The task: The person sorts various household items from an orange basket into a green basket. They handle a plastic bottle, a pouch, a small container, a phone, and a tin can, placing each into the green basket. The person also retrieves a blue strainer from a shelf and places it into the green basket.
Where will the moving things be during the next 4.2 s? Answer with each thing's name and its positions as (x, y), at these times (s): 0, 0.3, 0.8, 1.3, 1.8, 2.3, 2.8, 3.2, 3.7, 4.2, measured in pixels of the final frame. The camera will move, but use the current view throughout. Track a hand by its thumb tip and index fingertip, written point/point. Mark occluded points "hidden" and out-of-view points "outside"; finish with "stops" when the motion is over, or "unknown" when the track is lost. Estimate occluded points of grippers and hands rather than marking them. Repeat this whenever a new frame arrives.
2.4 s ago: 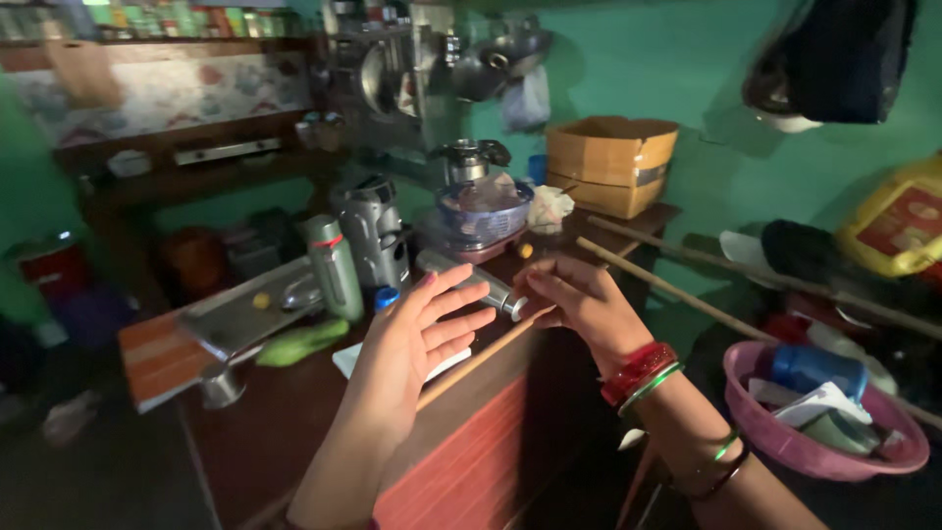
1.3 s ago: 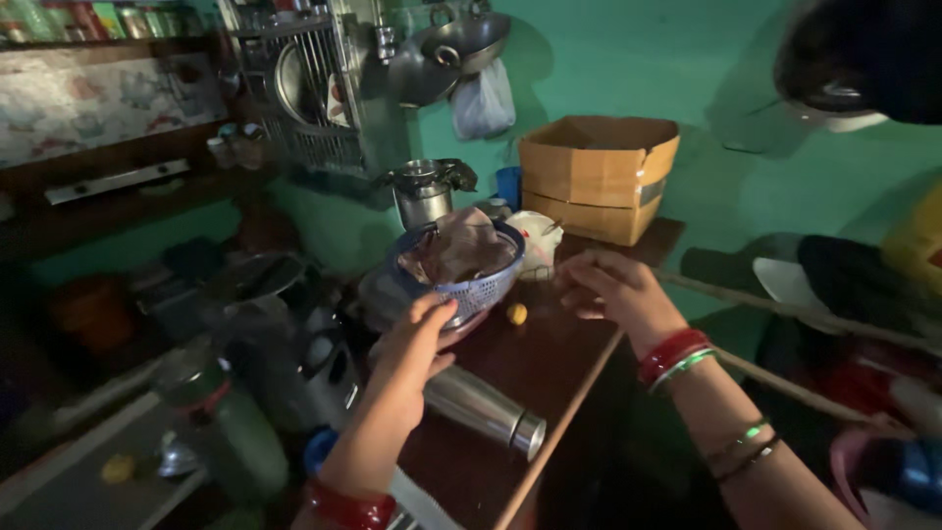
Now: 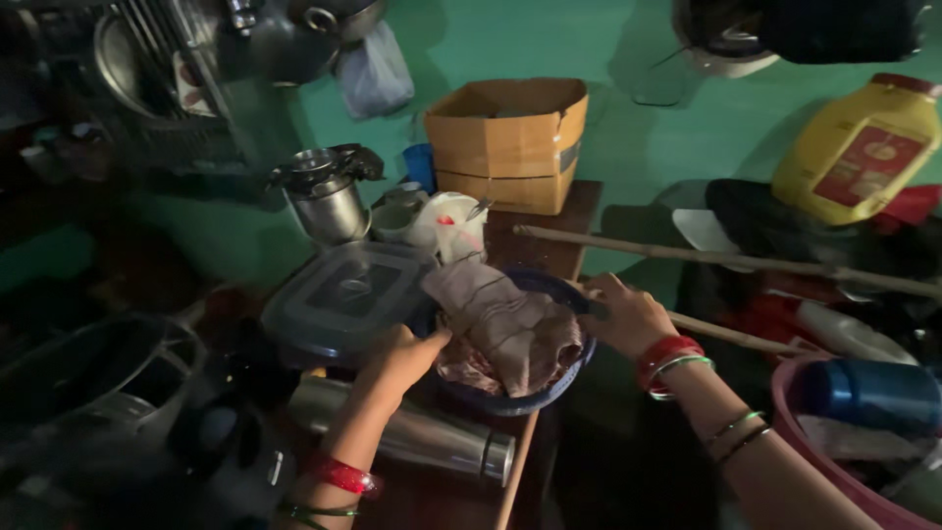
blue plastic strainer: (514, 344) (517, 362) (517, 362) (504, 376) (491, 365) (512, 361) (504, 347) (549, 328) (606, 314) (802, 358)
crumpled pink patterned cloth: (500, 327) (499, 347) (479, 334) (487, 331) (536, 219) (534, 243) stops
left hand: (449, 329)/(423, 352) (475, 311)/(462, 304) (468, 322)/(481, 339) (444, 301)/(458, 307) (435, 297)/(418, 297) (441, 350)/(404, 347) (436, 344)/(413, 362) (491, 346)/(481, 336) (530, 390)/(525, 359) (729, 464)/(695, 413)
right hand: (578, 319)/(590, 284) (516, 383)/(523, 284) (503, 398)/(472, 333) (499, 353)/(483, 295) (547, 222)/(571, 184) (536, 281)/(555, 261) (573, 338)/(571, 300) (619, 344)/(622, 312) (718, 363)/(699, 339) outside

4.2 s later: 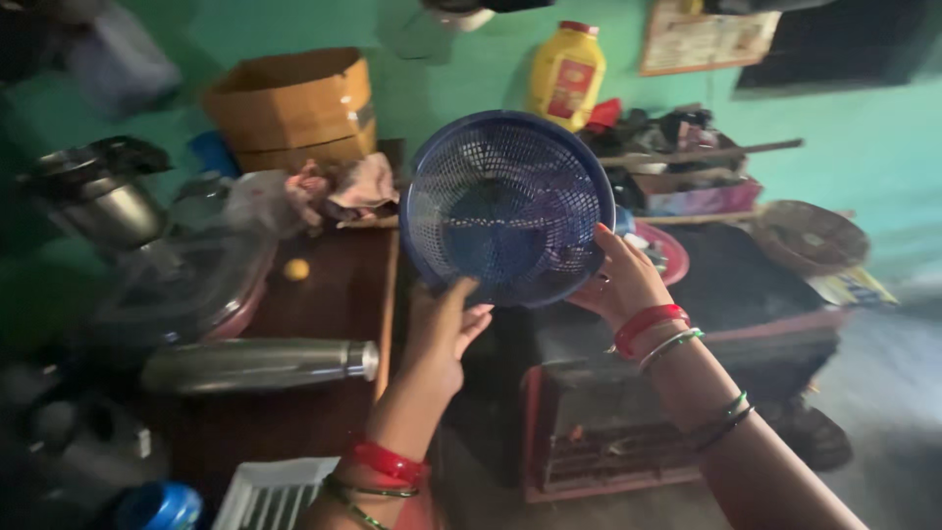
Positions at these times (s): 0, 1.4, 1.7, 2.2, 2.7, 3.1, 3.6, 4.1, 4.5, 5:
blue plastic strainer: (506, 211) outside outside outside outside outside outside outside outside outside
left hand: (472, 285)/(455, 266) (923, 405)/(901, 382) outside outside outside outside outside outside outside outside
right hand: (599, 225)/(576, 226) outside outside outside outside outside outside outside outside outside

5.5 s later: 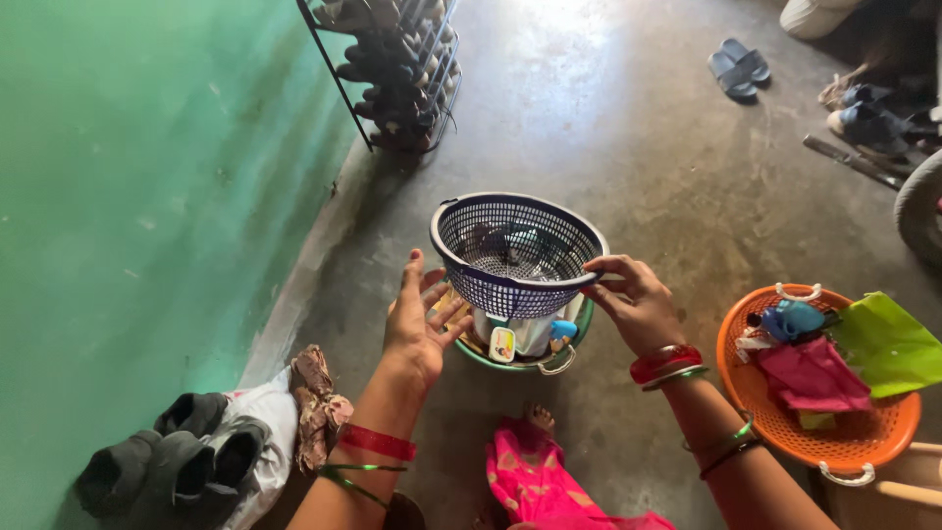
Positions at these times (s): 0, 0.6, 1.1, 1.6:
blue plastic strainer: (518, 255) (515, 257) (505, 270) (490, 277)
left hand: (414, 256)/(442, 271) (464, 270)/(465, 274) (476, 287)/(476, 294) (479, 287)/(489, 303)
right hand: (586, 283)/(589, 264) (564, 266)/(564, 253) (542, 282)/(544, 272) (513, 288)/(514, 277)

